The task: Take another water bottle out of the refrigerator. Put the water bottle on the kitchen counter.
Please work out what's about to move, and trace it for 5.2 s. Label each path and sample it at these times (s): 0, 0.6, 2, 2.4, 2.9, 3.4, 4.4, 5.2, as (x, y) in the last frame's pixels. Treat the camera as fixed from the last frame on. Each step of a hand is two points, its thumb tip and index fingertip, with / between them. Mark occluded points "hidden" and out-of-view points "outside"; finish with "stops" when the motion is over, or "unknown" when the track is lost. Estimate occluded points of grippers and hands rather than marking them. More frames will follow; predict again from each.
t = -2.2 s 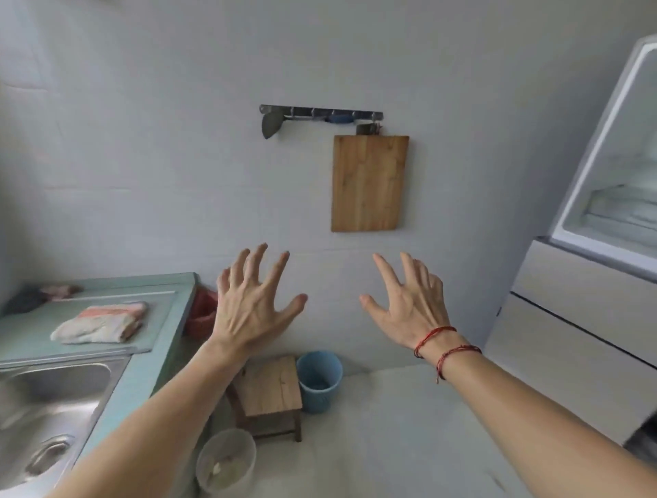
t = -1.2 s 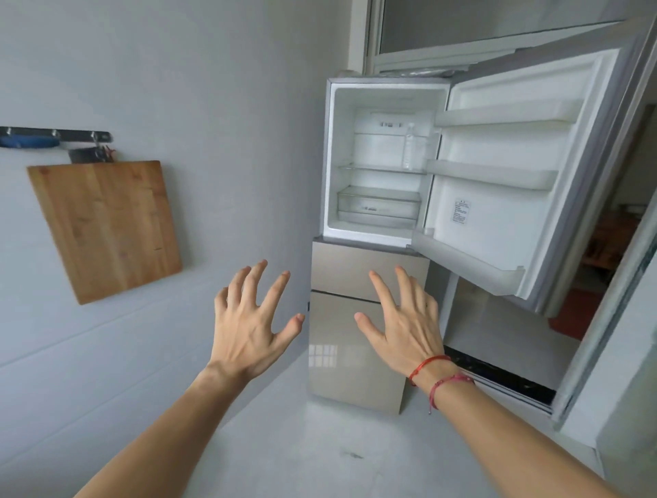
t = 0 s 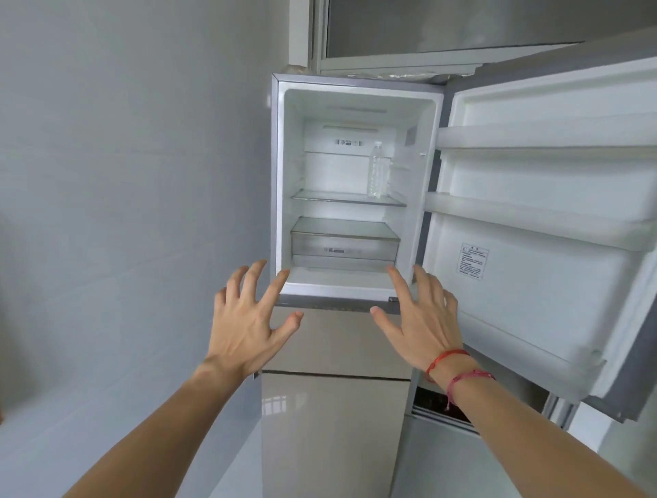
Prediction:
clear water bottle with white cap: (376, 170) (376, 170) (376, 170) (376, 170) (377, 172) (375, 171) (345, 166) (281, 168)
left hand: (296, 310)/(281, 279) (334, 233)/(325, 213) (357, 177)/(352, 162) (372, 171)/(366, 159) (381, 163)/(375, 158) (379, 164)/(376, 157) (352, 168)/(346, 158) (291, 171)/(280, 159)
right hand: (378, 305)/(393, 267) (376, 236)/(389, 210) (369, 181)/(381, 164) (368, 177)/(386, 161) (365, 180)/(381, 167) (363, 179)/(375, 167) (334, 179)/(342, 164) (298, 165)/(287, 162)

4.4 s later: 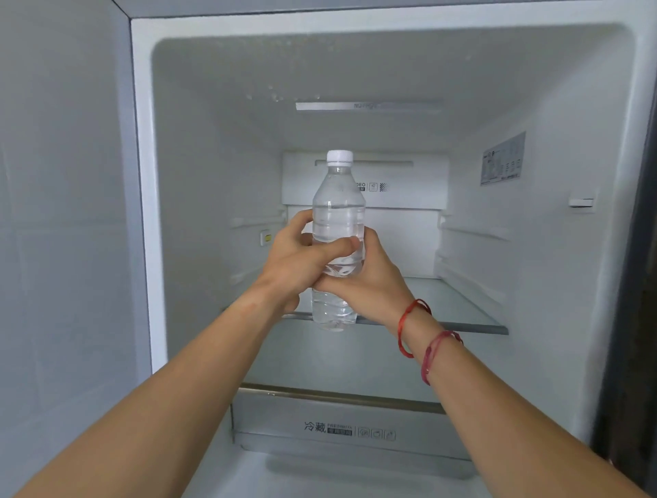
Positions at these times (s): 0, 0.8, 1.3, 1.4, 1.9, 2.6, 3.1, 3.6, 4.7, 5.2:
clear water bottle with white cap: (338, 241) (37, 285) hidden hidden hidden hidden hidden hidden hidden hidden
left hand: (356, 246)/(340, 220) (64, 298)/(54, 246) unknown
right hand: (305, 280)/(333, 234) (127, 264)/(121, 249) unknown

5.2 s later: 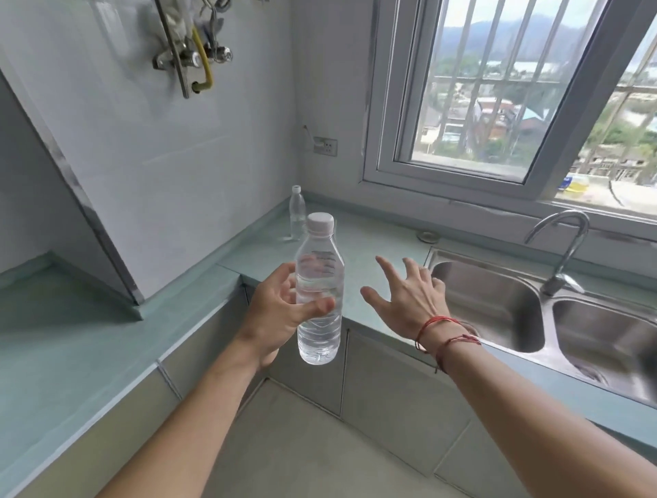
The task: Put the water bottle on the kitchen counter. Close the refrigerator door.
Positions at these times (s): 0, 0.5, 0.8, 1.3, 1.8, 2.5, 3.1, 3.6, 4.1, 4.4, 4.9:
clear water bottle with white cap: (319, 291) (337, 223) (339, 208) (354, 208) (366, 210) (367, 230) (366, 232) stops
left hand: (337, 304)/(318, 273) (350, 224)/(337, 207) (345, 209)/(339, 198) (357, 210)/(355, 201) (367, 211)/(367, 200) (368, 230)/(371, 214) (364, 236)/(367, 219) (362, 234)/(357, 221) (359, 196)/(352, 179) (370, 164)/(365, 147) (390, 119)/(383, 100)
right hand: (365, 286)/(379, 256) (371, 229)/(383, 213) (372, 218)/(385, 204) (380, 213)/(395, 202) (358, 221)/(369, 205) (359, 238)/(373, 229) (357, 238)/(371, 229) (361, 244)/(377, 230) (379, 204)/(395, 194) (401, 176)/(418, 162) (433, 131)/(452, 108)

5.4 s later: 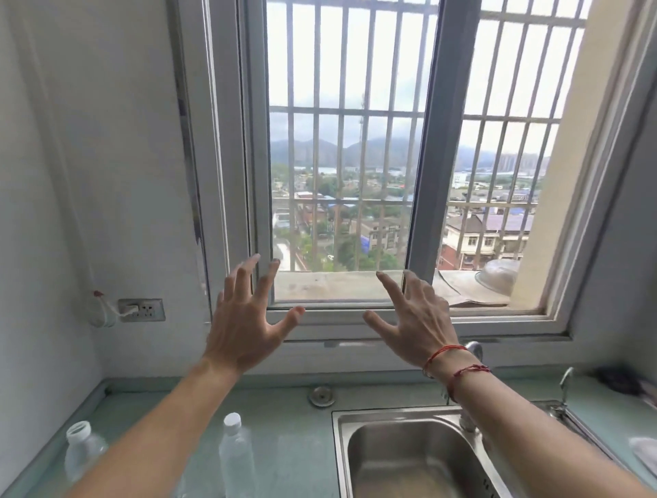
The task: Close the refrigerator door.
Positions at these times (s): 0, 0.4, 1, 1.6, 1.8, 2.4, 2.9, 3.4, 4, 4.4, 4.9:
left hand: (302, 305)/(277, 266) (412, 314)/(392, 272) outside unknown
right hand: (367, 311)/(380, 271) (488, 325)/(506, 281) outside unknown

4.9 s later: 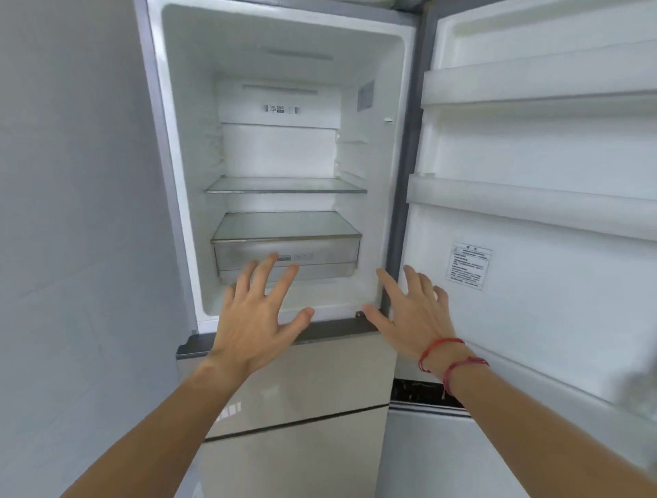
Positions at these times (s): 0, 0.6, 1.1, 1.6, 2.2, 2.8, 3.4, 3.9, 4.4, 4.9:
upper refrigerator door: (544, 211) (544, 211) (544, 211) (532, 205) (528, 207) (520, 227) (497, 266) (384, 270) (323, 228) (312, 190)
left hand: (310, 307)/(296, 269) (526, 332)/(518, 283) outside outside outside outside outside (385, 410)/(403, 350) (204, 336)/(210, 281) (191, 289)/(189, 233)
right hand: (368, 304)/(381, 269) (591, 342)/(628, 306) outside outside outside outside outside unknown

